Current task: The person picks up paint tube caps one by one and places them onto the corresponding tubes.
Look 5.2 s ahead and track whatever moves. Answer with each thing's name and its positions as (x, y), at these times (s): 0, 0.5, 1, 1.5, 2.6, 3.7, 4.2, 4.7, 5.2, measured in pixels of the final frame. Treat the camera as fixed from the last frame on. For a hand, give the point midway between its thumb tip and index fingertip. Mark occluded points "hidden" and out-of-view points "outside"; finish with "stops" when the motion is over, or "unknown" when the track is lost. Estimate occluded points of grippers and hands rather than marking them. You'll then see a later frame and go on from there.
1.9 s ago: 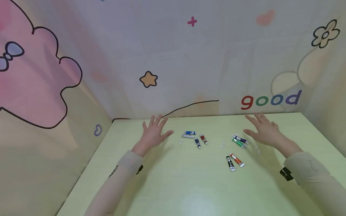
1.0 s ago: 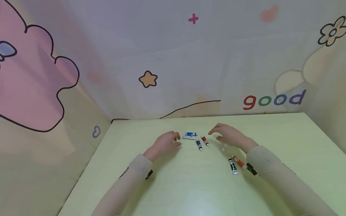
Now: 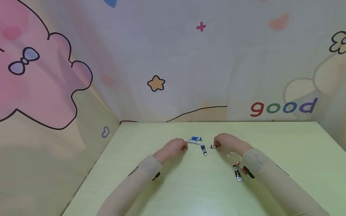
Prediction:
red paint tube: (215, 146) (218, 142) (216, 129) (218, 119) (213, 126) (210, 133) (211, 142) (213, 138) (212, 135)
small white tube cap: hidden hidden (185, 135) (188, 123) (201, 125) (202, 131) (204, 140) (202, 135) (199, 132)
left hand: (187, 147) (187, 143) (186, 134) (190, 123) (201, 123) (202, 130) (203, 140) (204, 135) (202, 132)
right hand: (215, 145) (217, 142) (216, 131) (218, 123) (214, 130) (210, 134) (211, 142) (209, 133) (212, 135)

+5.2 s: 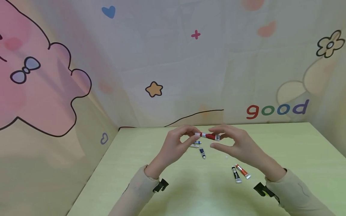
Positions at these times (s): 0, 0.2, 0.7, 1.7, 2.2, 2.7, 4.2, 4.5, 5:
right hand: (209, 137) (211, 137) (214, 139) (215, 132) (214, 139) (215, 142) (218, 143) (218, 144) (215, 142)

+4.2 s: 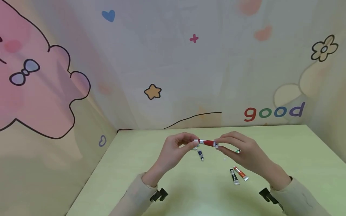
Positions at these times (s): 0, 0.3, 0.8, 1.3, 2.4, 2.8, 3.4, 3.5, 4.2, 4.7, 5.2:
red paint tube: (209, 143) (208, 144) (209, 143) (206, 141) (207, 139) (209, 138) (205, 135) (205, 133) (210, 122) (213, 126) (216, 134)
small white tube cap: (196, 141) (196, 143) (196, 142) (193, 139) (195, 139) (197, 137) (195, 135) (194, 133) (202, 122) (206, 126) (208, 134)
left hand: (198, 139) (199, 141) (199, 141) (196, 138) (197, 137) (199, 136) (197, 132) (196, 132) (202, 120) (205, 123) (208, 132)
right hand: (216, 144) (216, 146) (214, 143) (214, 142) (213, 140) (214, 136) (213, 136) (211, 134) (214, 119) (217, 123) (220, 131)

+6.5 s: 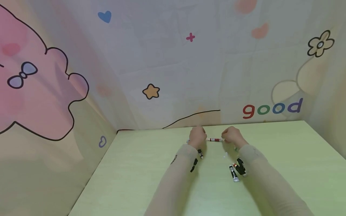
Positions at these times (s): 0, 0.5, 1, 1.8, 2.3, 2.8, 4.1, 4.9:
green paint tube: (236, 149) (236, 149) (236, 149) (236, 149) (238, 150) (237, 151) (236, 116) (228, 123)
small white tube cap: (184, 152) (184, 152) (184, 152) hidden hidden hidden (185, 128) (198, 124)
left hand: (204, 133) (193, 129) (185, 142) (189, 149) (188, 149) (188, 150) (187, 128) (200, 124)
right hand: (221, 135) (226, 129) (236, 143) (239, 151) (239, 151) (238, 151) (236, 120) (227, 125)

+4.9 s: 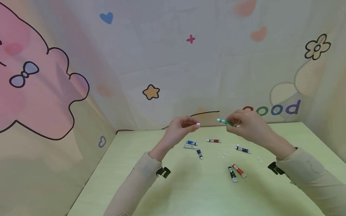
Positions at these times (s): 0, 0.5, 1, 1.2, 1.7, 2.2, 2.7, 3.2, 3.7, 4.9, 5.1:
green paint tube: (227, 122) (217, 129) (215, 131) (214, 131) (212, 135) (213, 144) (208, 139) (210, 141) (209, 143) (210, 138) (209, 139)
small white tube cap: (198, 124) (202, 126) (204, 129) (204, 129) (203, 132) (203, 141) (198, 138) (200, 140) (202, 142) (198, 137) (198, 137)
left hand: (199, 124) (204, 126) (205, 128) (205, 129) (205, 132) (204, 141) (200, 139) (201, 139) (203, 141) (200, 136) (200, 137)
right hand: (226, 125) (217, 131) (213, 134) (213, 134) (212, 137) (211, 142) (207, 139) (206, 142) (208, 143) (209, 138) (210, 138)

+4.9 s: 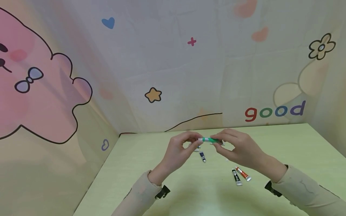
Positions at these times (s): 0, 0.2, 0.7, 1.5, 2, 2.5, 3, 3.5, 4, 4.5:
green paint tube: (212, 140) (211, 141) (209, 137) (210, 139) (213, 142) (213, 138) (211, 137) (213, 134) (215, 131) (217, 140)
small white tube cap: (200, 139) (200, 140) (197, 136) (199, 139) (203, 140) (202, 136) (201, 136) (204, 134) (207, 131) (210, 140)
left hand: (202, 138) (203, 140) (199, 135) (202, 137) (205, 138) (203, 134) (203, 134) (205, 133) (207, 129) (209, 137)
right hand: (212, 140) (212, 141) (212, 138) (214, 140) (216, 143) (215, 137) (216, 138) (217, 132) (219, 128) (221, 138)

